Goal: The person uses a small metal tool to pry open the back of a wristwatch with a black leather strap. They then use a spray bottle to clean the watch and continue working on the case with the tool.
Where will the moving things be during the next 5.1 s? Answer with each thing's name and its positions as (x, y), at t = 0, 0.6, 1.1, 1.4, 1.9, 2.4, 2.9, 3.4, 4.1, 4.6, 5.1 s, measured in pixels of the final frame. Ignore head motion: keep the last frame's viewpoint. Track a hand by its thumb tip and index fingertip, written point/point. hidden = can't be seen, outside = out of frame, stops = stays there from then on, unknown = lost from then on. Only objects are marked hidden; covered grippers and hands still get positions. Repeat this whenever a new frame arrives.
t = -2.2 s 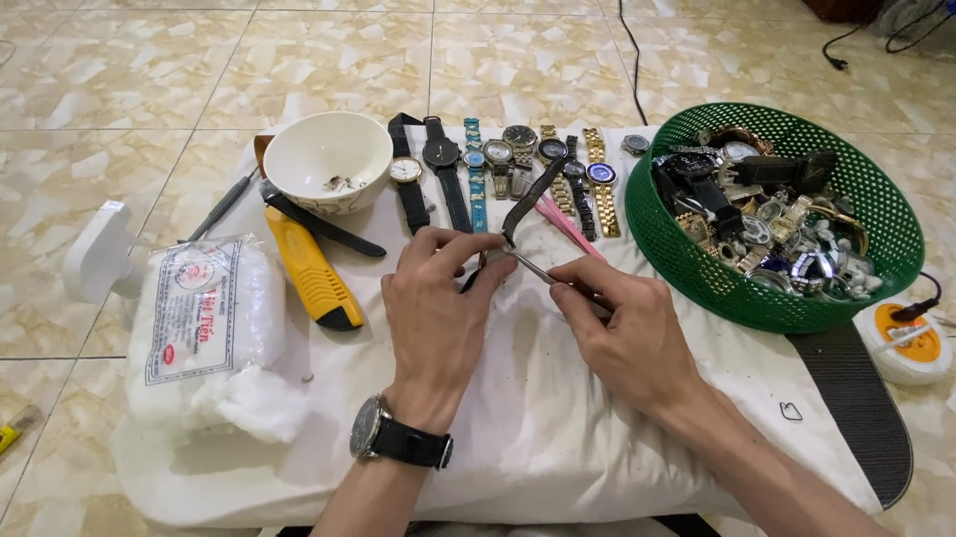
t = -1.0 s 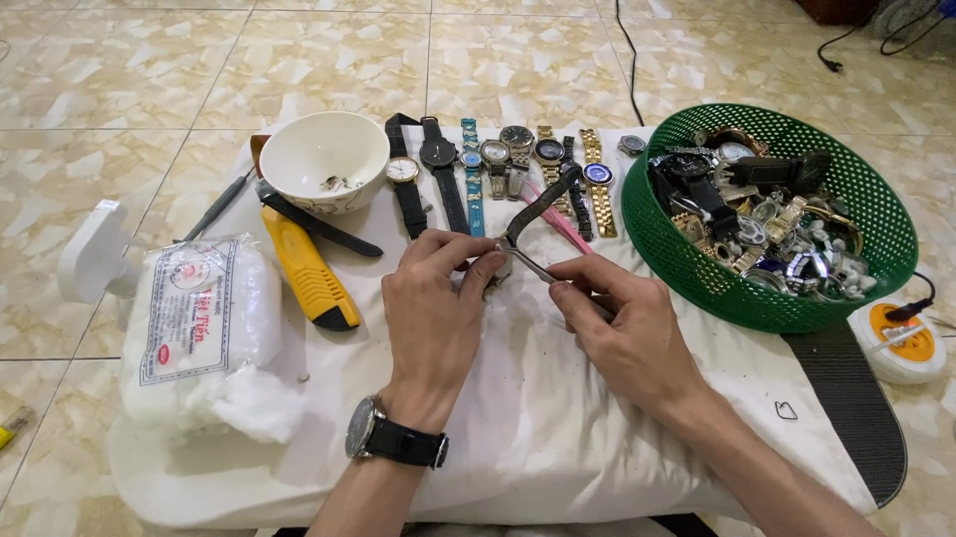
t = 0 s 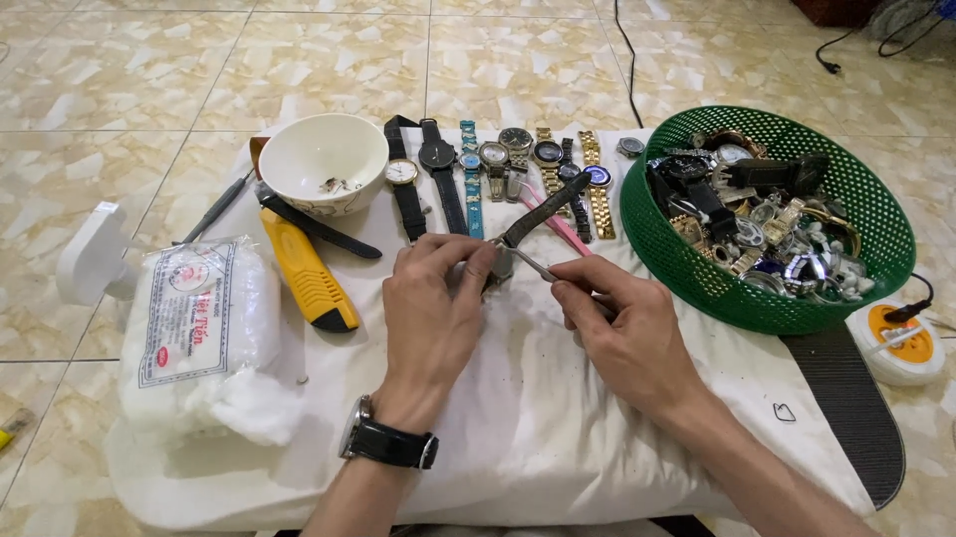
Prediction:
left hand: (491, 244)/(493, 254) (486, 241)/(497, 256) (485, 239)/(497, 250) (484, 239)/(498, 254) (485, 240)/(501, 247) (490, 244)/(495, 250) (493, 246)/(494, 252) (494, 248)/(495, 253) (506, 275)/(488, 243) (500, 281)/(498, 260) (496, 269)/(498, 243)
right hand: (567, 290)/(540, 279) (565, 293)/(540, 277) (556, 295)/(534, 276) (557, 294)/(534, 277) (562, 291)/(537, 276) (563, 294)/(540, 278) (561, 294)/(535, 279) (562, 297)/(535, 283) (568, 278)/(551, 270) (567, 272)/(547, 267) (571, 269)/(551, 262)

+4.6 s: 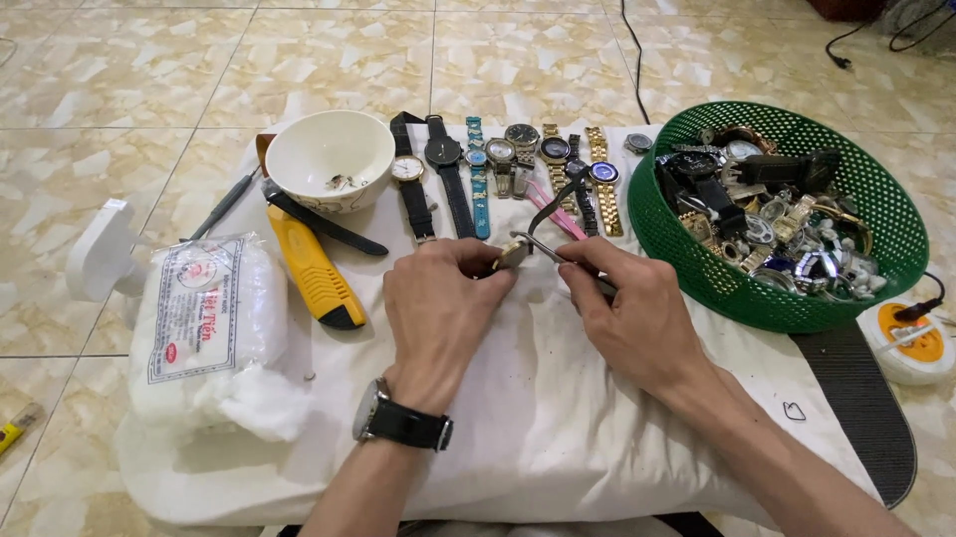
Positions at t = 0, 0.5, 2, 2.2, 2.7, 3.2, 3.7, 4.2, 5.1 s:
slim metal pry tool: (566, 263) (570, 258) (553, 279) (552, 281) (554, 278) (551, 283) (566, 260) (559, 271) (565, 264)
left hand: (506, 276)/(504, 255) (502, 264)/(504, 238) stops
right hand: (573, 266)/(553, 262) (578, 264)/(558, 257) (560, 278)/(538, 279) (560, 283)/(539, 282) (563, 286)/(538, 280) (559, 291)/(534, 286) (576, 268)/(554, 258) (569, 277)/(549, 271) (573, 268)/(554, 261)

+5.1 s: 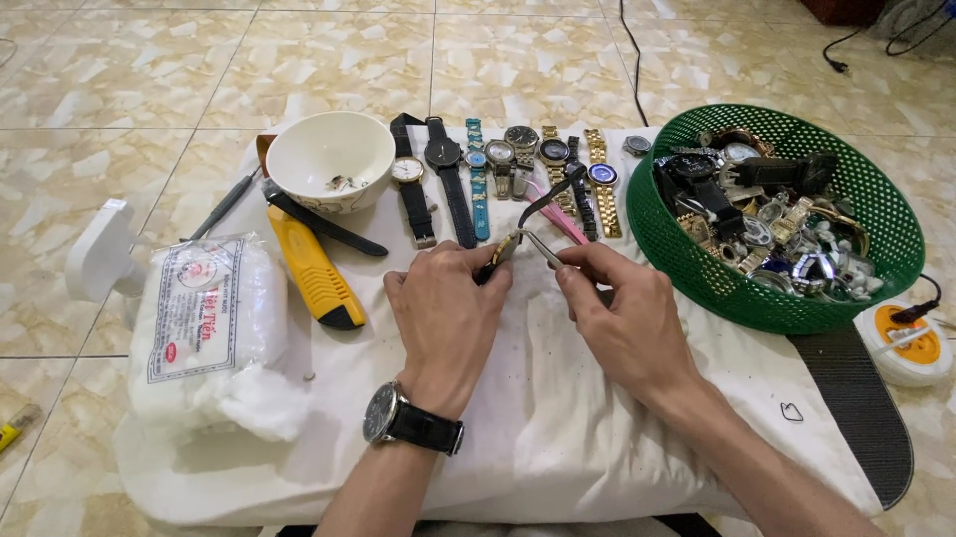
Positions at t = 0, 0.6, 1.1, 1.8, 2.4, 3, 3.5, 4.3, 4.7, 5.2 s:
left hand: (505, 263)/(498, 248) (507, 263)/(499, 252) (508, 263)/(500, 252) (510, 268)/(499, 256) (514, 269)/(497, 257) (521, 279)/(493, 250) stops
right hand: (569, 271)/(551, 264) (571, 269)/(551, 261) (577, 267)/(561, 258) (560, 273)/(542, 267) (555, 275)/(533, 275) (559, 275)/(546, 284) (550, 274)/(536, 283) (570, 288)/(551, 287) (576, 281)/(554, 278) (573, 289)/(551, 290)

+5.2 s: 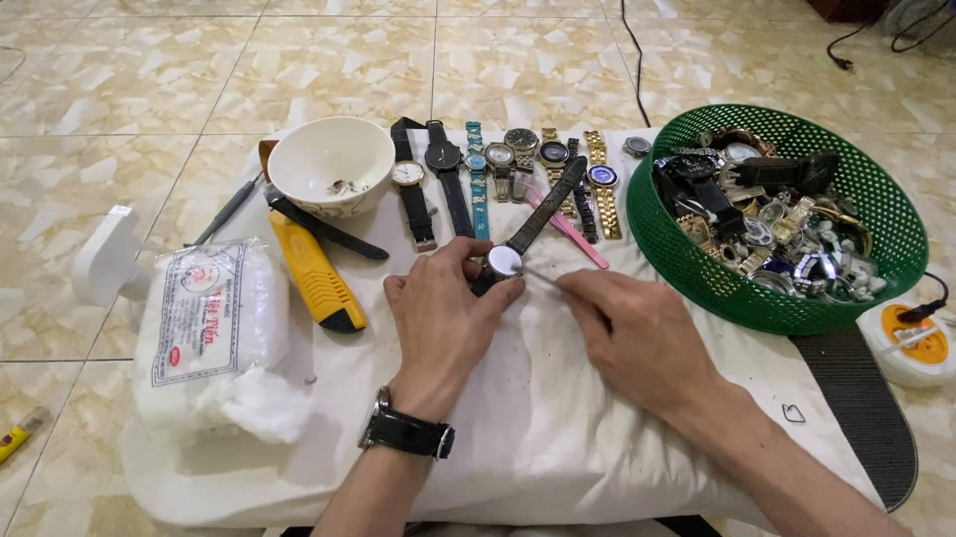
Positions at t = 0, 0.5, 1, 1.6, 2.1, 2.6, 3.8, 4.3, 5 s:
wristwatch with black leather strap: (505, 260) (505, 261) (505, 262) (507, 261) (499, 255) (500, 252) (492, 246) (493, 246) (485, 242)
slim metal pry tool: (562, 286) (571, 259) (568, 254) (591, 270) (598, 278) (593, 281) (544, 249) (532, 244) (530, 249)
left hand: (525, 286)/(492, 252) (523, 286)/(491, 253) (523, 284)/(492, 255) (519, 286)/(496, 247) (512, 281)/(494, 234) (528, 271)/(521, 273) (508, 264)/(487, 249) (508, 259)/(484, 246) (488, 238)/(476, 241)
right hand: (574, 291)/(552, 291) (572, 259)/(554, 259) (576, 253)/(555, 254) (595, 272)/(582, 273) (607, 291)/(596, 287) (600, 292)/(582, 290) (540, 248)/(542, 257) (536, 242)/(533, 253) (536, 250)/(532, 264)

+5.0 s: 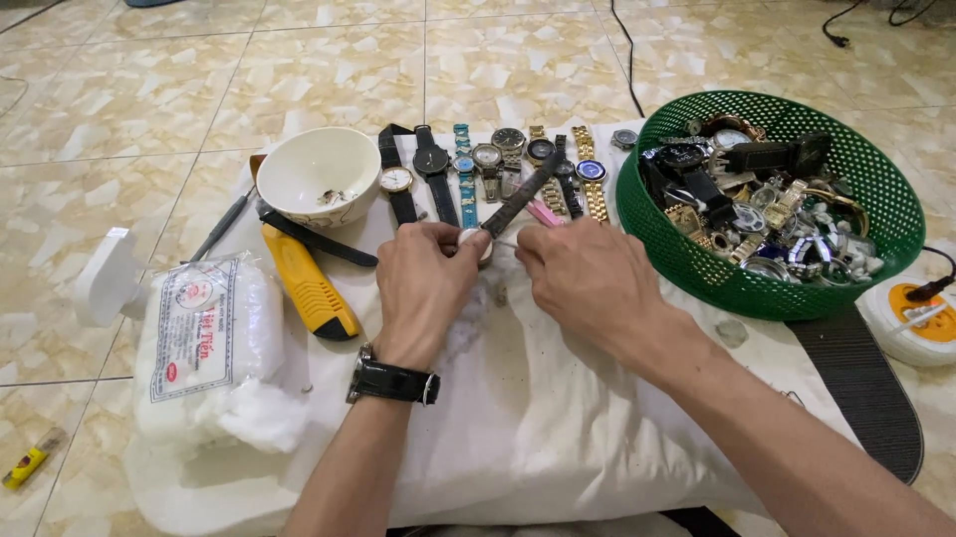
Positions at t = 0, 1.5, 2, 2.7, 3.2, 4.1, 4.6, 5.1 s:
wristwatch with black leather strap: (475, 243) (481, 247) (482, 250) (480, 250) (459, 246) (438, 223) (462, 227) (493, 245)
slim metal pry tool: (520, 248) (501, 232) (502, 232) (501, 230) (558, 209) (528, 249) stops
pink tweezers: (544, 216) (544, 216) (544, 216) (544, 216) (544, 216) (542, 214) (559, 235) (539, 241)
left hand: (477, 239)/(466, 242) (483, 248)/(474, 244) (477, 246)/(473, 244) (477, 243)/(474, 247) (460, 242)/(453, 244) (443, 215)/(448, 219) (472, 237)/(464, 215) (503, 252)/(492, 241)
right hand: (525, 247)/(524, 262) (520, 225)/(527, 242) (530, 233)/(540, 256) (531, 229)/(539, 249) (549, 216)/(536, 206) (535, 227)/(550, 208) (550, 237)/(542, 220) (536, 245)/(540, 245)

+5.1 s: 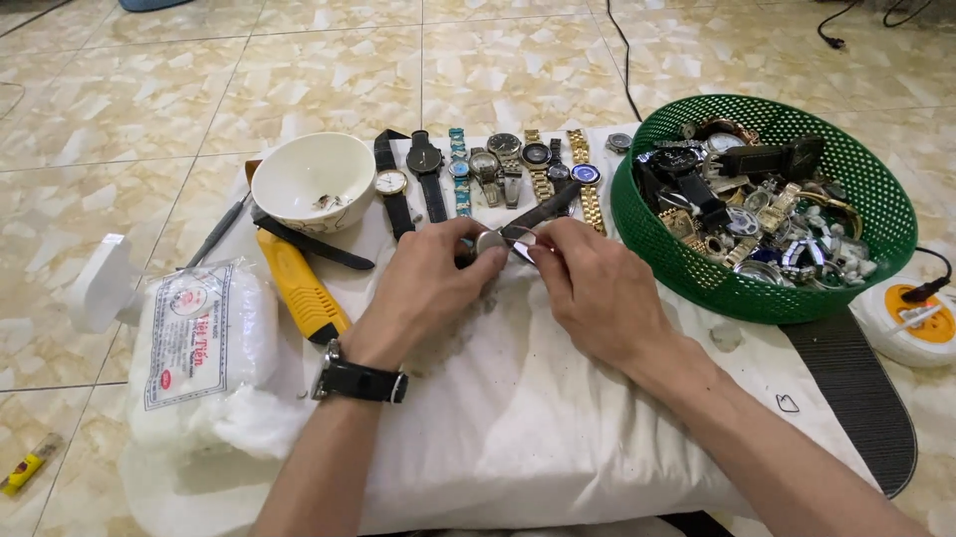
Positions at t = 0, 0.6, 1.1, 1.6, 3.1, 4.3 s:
right hand: (535, 246)/(539, 246) (532, 235)/(538, 249) (538, 234)/(542, 249) (537, 235)/(542, 250) (537, 222)/(543, 240) (549, 229)/(550, 246)

